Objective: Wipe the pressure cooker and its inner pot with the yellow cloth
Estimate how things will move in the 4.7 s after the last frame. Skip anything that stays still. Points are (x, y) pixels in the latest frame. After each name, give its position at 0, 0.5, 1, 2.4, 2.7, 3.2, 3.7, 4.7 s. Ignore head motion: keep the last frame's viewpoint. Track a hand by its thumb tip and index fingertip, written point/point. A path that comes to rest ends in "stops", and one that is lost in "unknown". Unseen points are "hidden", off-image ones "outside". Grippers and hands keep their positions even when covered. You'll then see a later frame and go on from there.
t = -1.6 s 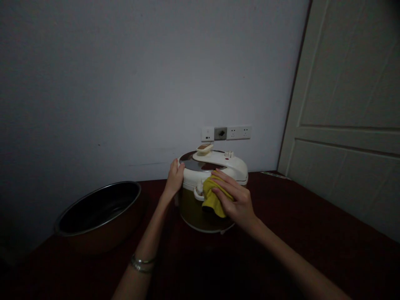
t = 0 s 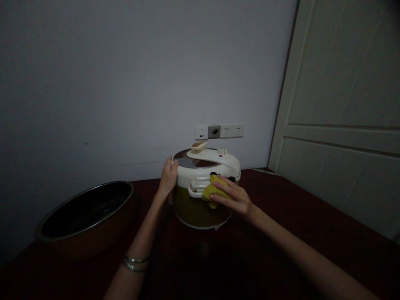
yellow cloth: (216, 190) (203, 191) (234, 157) (230, 186) (225, 190) (234, 214) (246, 222) (277, 244)
left hand: (176, 161)/(175, 156) (174, 160)/(173, 155) (173, 160)/(172, 156) (174, 160)/(174, 155) (174, 160)/(174, 155) (175, 159)/(169, 154) (154, 160)/(159, 154) (191, 165)/(189, 158)
right hand: (218, 199)/(209, 198) (209, 201)/(196, 198) (236, 153)/(229, 158) (229, 193)/(233, 177) (224, 200)/(226, 182) (237, 218)/(232, 198) unknown

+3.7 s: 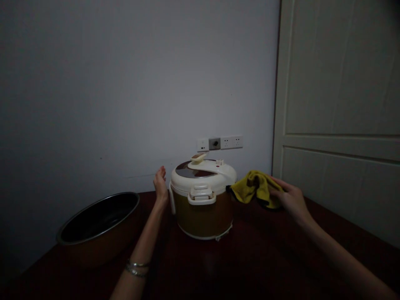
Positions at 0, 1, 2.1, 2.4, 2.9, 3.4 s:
yellow cloth: (242, 229) (269, 249) (177, 188) (166, 180) (173, 188) (215, 239)
left hand: (160, 171)/(165, 166) (191, 175)/(190, 169) unknown

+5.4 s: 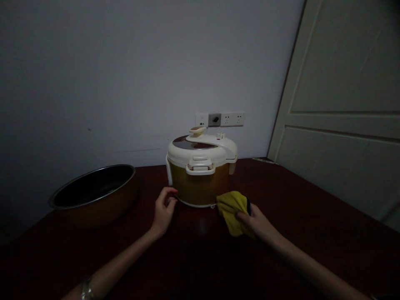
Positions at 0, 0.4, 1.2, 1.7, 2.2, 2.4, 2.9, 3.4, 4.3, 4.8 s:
yellow cloth: hidden (207, 228) (166, 190) (185, 208) (218, 219) (241, 253) (232, 236) (219, 222) (217, 227) (236, 229)
left hand: (177, 199)/(178, 192) (204, 228)/(205, 213) (170, 182)/(169, 186) (189, 203)/(187, 203) (218, 217)/(219, 209) (232, 245)/(240, 235) (226, 226)/(225, 230) (210, 211)/(212, 220) (208, 218)/(208, 226) (228, 214)/(226, 222)

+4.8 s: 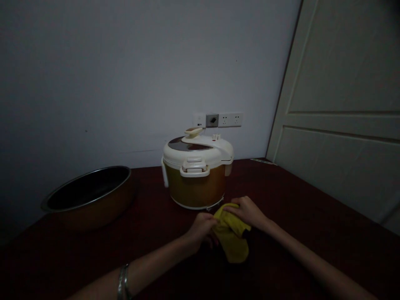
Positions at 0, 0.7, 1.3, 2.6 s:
yellow cloth: (232, 232) (145, 164) (169, 179) (215, 193)
left hand: (223, 217)/(222, 225) (150, 173)/(144, 161) (185, 188)/(174, 173) (210, 203)/(220, 199)
right hand: (224, 206)/(232, 213) (231, 212)/(229, 214) (231, 216)/(229, 217) (245, 200)/(240, 202)

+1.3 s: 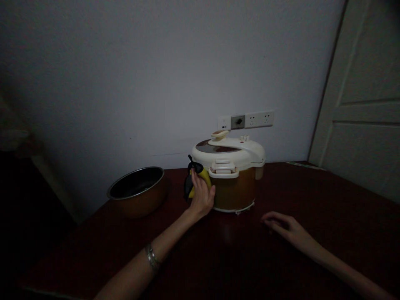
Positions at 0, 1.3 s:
yellow cloth: (198, 179) (244, 197)
left hand: (213, 188)/(202, 173) (240, 206)/(250, 203)
right hand: (264, 222)/(262, 224) (281, 206)/(275, 209)

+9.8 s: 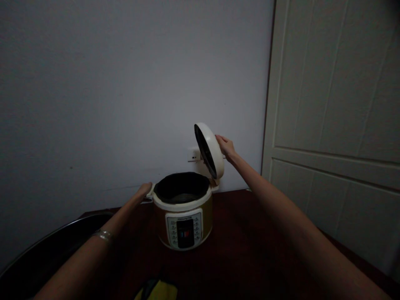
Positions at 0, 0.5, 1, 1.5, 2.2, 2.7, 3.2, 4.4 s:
yellow cloth: (159, 291) (159, 291) (159, 291) (159, 291) outside outside outside (173, 297)
white pressure cooker lid: (209, 150) (231, 151) (238, 153) stops
right hand: (216, 137)/(214, 137) (241, 147)/(240, 150) (251, 158)/(244, 159) (215, 286)/(208, 284) outside/(164, 281) (146, 271)/(146, 267) outside (167, 285)/(169, 257)

